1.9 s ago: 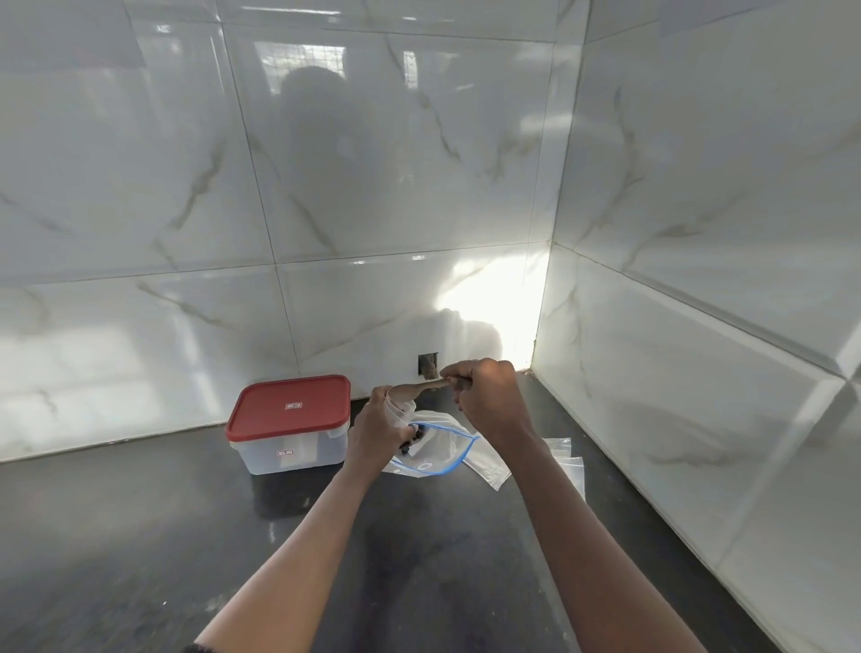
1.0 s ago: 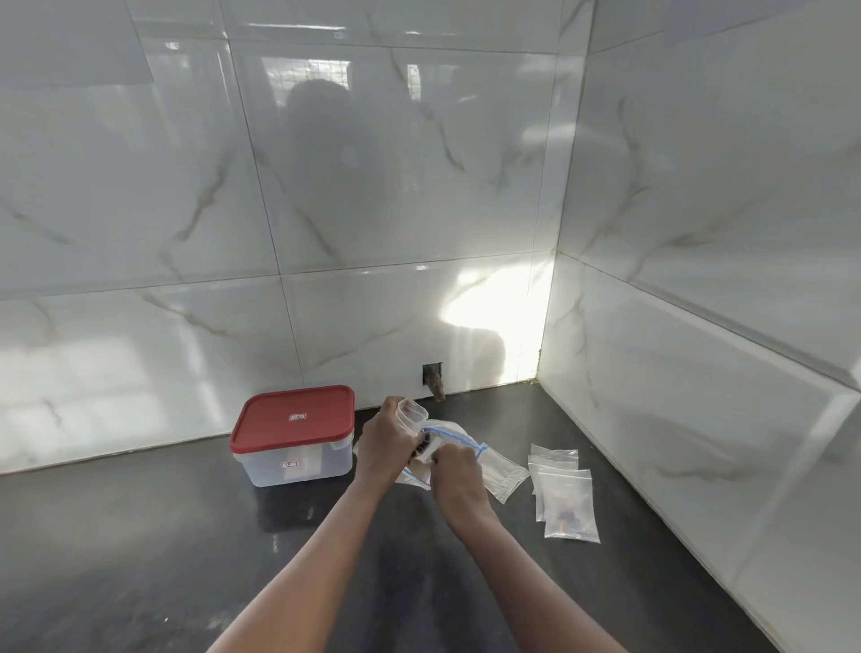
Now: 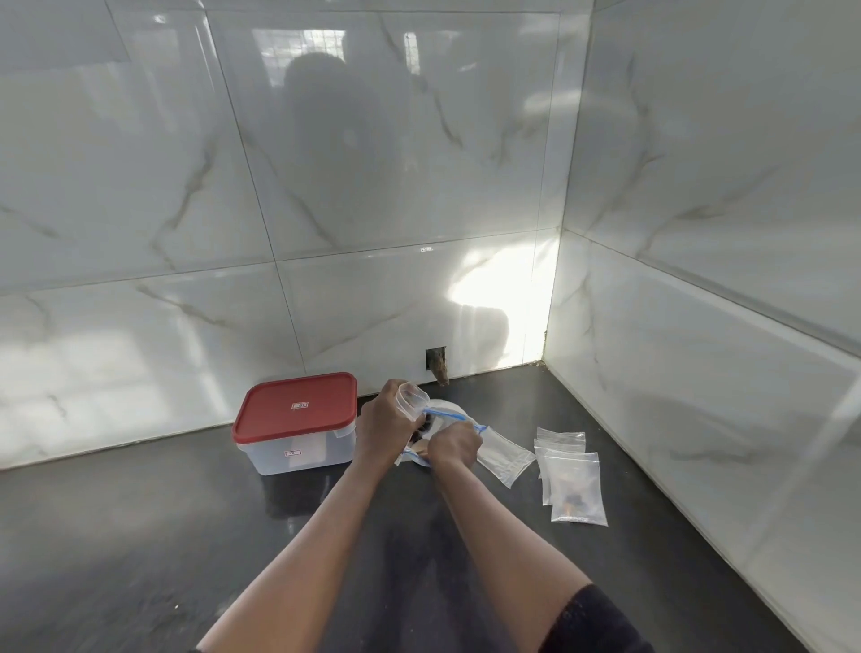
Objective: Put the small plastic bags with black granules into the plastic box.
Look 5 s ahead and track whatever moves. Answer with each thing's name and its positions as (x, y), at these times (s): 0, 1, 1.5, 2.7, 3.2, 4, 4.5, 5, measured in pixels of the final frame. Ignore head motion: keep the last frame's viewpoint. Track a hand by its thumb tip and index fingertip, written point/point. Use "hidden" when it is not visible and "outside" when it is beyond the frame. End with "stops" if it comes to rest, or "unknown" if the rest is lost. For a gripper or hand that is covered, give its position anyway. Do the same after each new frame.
wooden spoon: (424, 448) (410, 437) (414, 437) (463, 398) (442, 394) (426, 429) (429, 426) hidden
left hand: (424, 412)/(410, 389) (413, 403)/(400, 382) (414, 399)/(401, 381) (436, 430)/(416, 397) (435, 426)/(405, 395) (425, 409)/(412, 391) (423, 402)/(411, 388) (417, 401)/(403, 385)
right hand: (453, 437)/(455, 435) (423, 424)/(413, 429) (439, 428)/(428, 424) (498, 394)/(489, 399) (484, 392)/(464, 389) (449, 424)/(439, 425) (457, 420)/(448, 421) (436, 408)/(434, 406)

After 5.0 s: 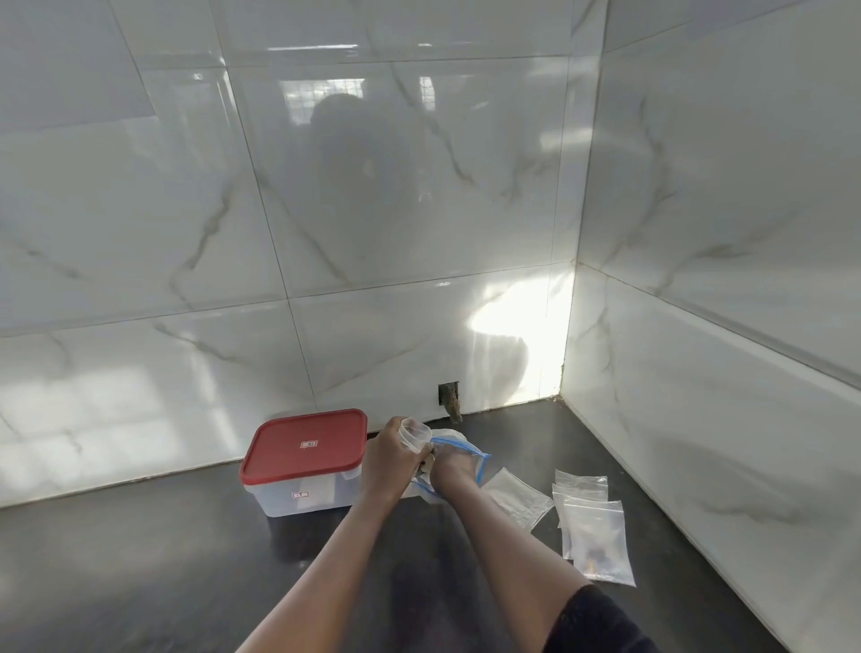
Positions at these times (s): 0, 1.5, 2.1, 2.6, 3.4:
wooden spoon: hidden (427, 472) (481, 473) (469, 447) (474, 451)
small clear bag with black granules: (414, 435) (415, 434) (407, 441) (422, 454) (406, 435)
large clear bag with blue zipper: (451, 454) (448, 455) (441, 488) stops
left hand: (428, 443)/(414, 425) (422, 438)/(415, 420) (429, 451)/(403, 422) (447, 468)/(419, 433) (425, 444)/(408, 422)
right hand: (448, 450)/(446, 446) (440, 458)/(431, 461) (525, 483)/(512, 485) (517, 448)/(505, 450) (516, 434)/(505, 425)

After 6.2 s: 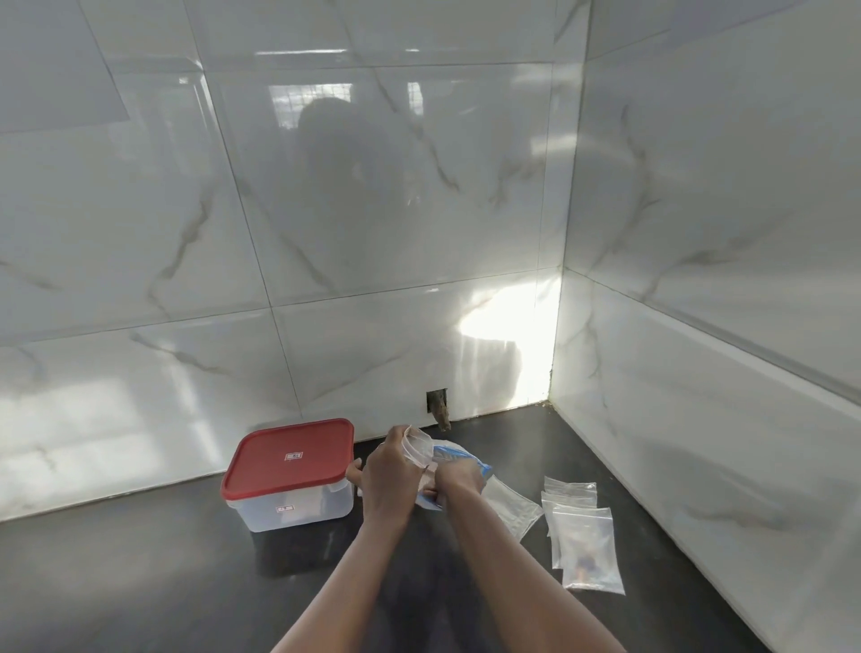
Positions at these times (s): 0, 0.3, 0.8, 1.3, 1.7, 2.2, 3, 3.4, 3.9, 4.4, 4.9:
wooden spoon: (430, 471) (447, 463) (460, 473) (455, 437) (433, 437) (432, 432) (434, 415) (417, 478) (417, 486) (417, 494) (417, 502)
small clear bag with black granules: (417, 448) (404, 447) (396, 447) (391, 446) (394, 453) (390, 451) (388, 448) (396, 444) (390, 437) (396, 454) (399, 457)
large clear bag with blue zipper: (448, 466) (437, 471) (432, 477) (432, 477) (432, 477) (432, 477) (432, 477) (434, 469) (433, 425) (433, 452) (428, 483)
left hand: (415, 446)/(408, 428) (401, 448)/(395, 427) (393, 448)/(389, 429) (402, 453)/(387, 426) (412, 463)/(385, 429) (407, 460)/(385, 430) (397, 457)/(390, 435) (410, 442)/(396, 424) (380, 444)/(384, 416) (389, 464)/(391, 439) (393, 457)/(395, 443)
right hand: (436, 472)/(434, 469) (460, 477)/(465, 465) (492, 470)/(485, 465) (502, 432)/(487, 436) (481, 427)/(461, 430) (485, 422)/(462, 427) (480, 408)/(451, 399) (435, 472)/(426, 479) (453, 439)/(436, 432) (447, 473)/(431, 463) (436, 597)/(435, 573)

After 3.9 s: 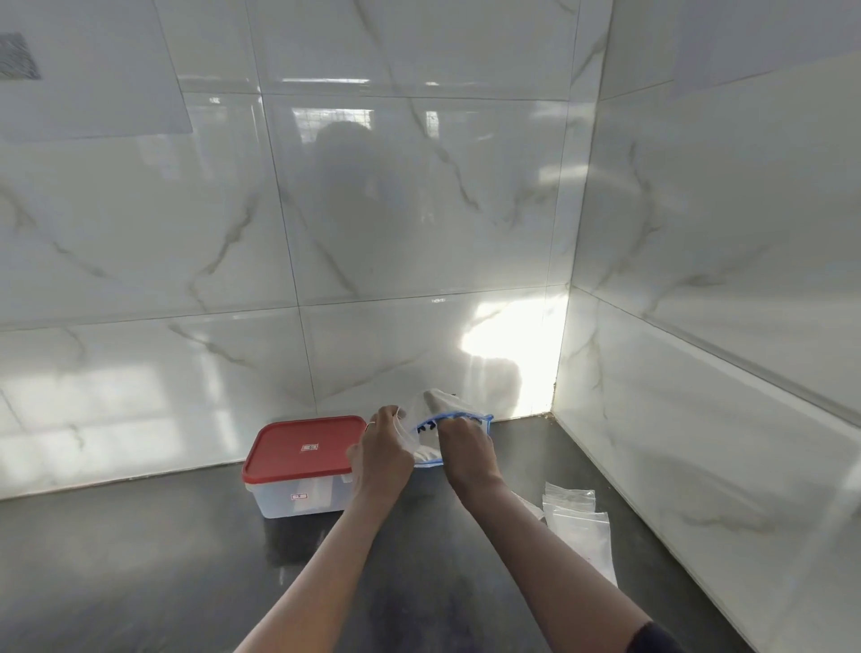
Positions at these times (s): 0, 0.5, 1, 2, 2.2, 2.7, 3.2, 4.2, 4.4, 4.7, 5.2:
small clear bag with black granules: (404, 431) (408, 448) (411, 452) (428, 457) (433, 464) (422, 450) (432, 443) (417, 452) (414, 454) (411, 456) (403, 462)
large clear bag with blue zipper: (444, 423) (442, 449) (437, 478) (453, 481) (458, 485) (449, 472) (452, 473) (448, 470) (441, 475) (439, 480) (431, 478)
left hand: (394, 437)/(399, 412) (402, 457)/(404, 434) (406, 451)/(407, 438) (439, 478)/(430, 444) (445, 482)/(435, 449) (437, 466)/(426, 442) (439, 447)/(435, 437) (428, 464)/(420, 439) (422, 468)/(419, 444) (420, 472)/(416, 448) (412, 478)/(409, 453)
right hand: (463, 436)/(447, 430) (455, 469)/(439, 460) (439, 585)/(440, 562) (453, 507)/(445, 509) (457, 513)/(445, 525) (453, 495)/(443, 489) (456, 489)/(446, 480) (447, 478)/(439, 476) (447, 486)/(441, 484) (448, 498)/(440, 491) (431, 497)/(424, 490)

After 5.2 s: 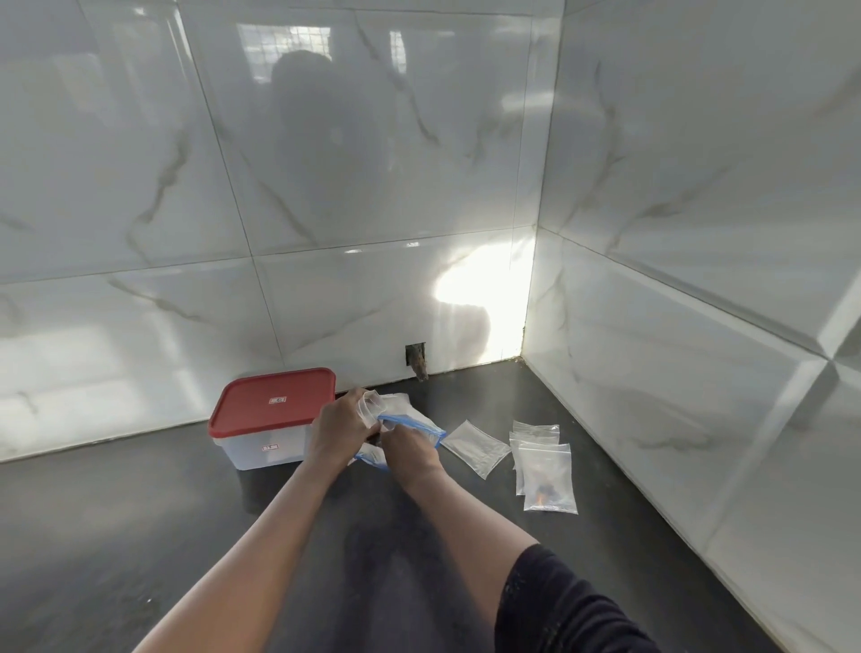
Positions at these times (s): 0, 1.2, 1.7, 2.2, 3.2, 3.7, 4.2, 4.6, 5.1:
wooden spoon: hidden hidden (401, 448) (440, 433) (423, 381) (423, 450) (434, 480) stops
small clear bag with black granules: (370, 409) (381, 421) (381, 407) (373, 401) (374, 404) (385, 425) (415, 450) (447, 481) (450, 515)
large clear bag with blue zipper: (397, 421) (400, 434) (402, 425) (405, 426) (391, 445) stops
left hand: (379, 423)/(376, 400) (388, 430)/(379, 404) (392, 416)/(381, 395) (392, 413)/(371, 391) (395, 417)/(370, 393) (394, 435)/(379, 414) (433, 456)/(399, 422) (471, 478)/(436, 440) (427, 473)/(433, 477)
right hand: (399, 440)/(393, 435) (399, 452)/(397, 448) (420, 440)/(424, 437) (474, 427)/(458, 426) (460, 385)/(448, 379) (444, 457)/(434, 452) (436, 455)/(425, 455) (466, 464)/(458, 471) (471, 484)/(475, 480)

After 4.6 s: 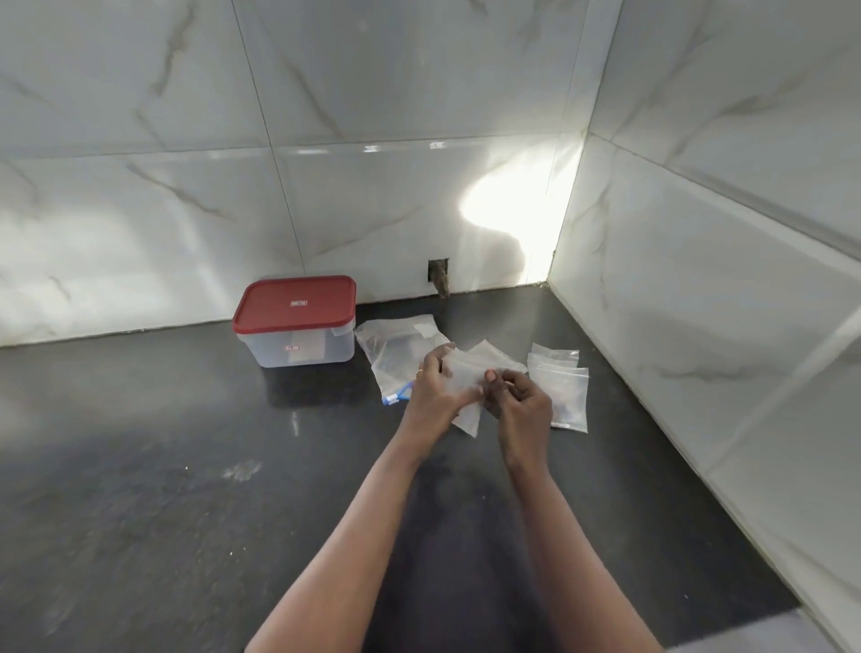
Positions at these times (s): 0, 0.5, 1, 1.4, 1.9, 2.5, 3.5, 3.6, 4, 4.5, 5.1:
small clear bag with black granules: (465, 389) (470, 418) (479, 406) (474, 405) (476, 399) (480, 399) (541, 409) (554, 406) (576, 396) (569, 391) (569, 391)
left hand: (490, 388)/(457, 351) (446, 381)/(451, 385) (462, 378)/(468, 390) (453, 382)/(454, 379) (462, 378)/(463, 382) (477, 385)/(475, 383) (521, 377)/(528, 384) (531, 382)/(531, 384) (553, 379)/(555, 380) (536, 363)/(529, 344) (491, 353)/(481, 338)
right hand: (486, 375)/(478, 380) (488, 396)/(493, 391) (498, 389)/(504, 390) (499, 396)/(505, 391) (484, 385)/(491, 382) (473, 387)/(476, 377) (551, 395)/(556, 393) (566, 399)/(569, 389) (584, 389)/(588, 391) (564, 373)/(563, 368) (506, 359)/(505, 345)

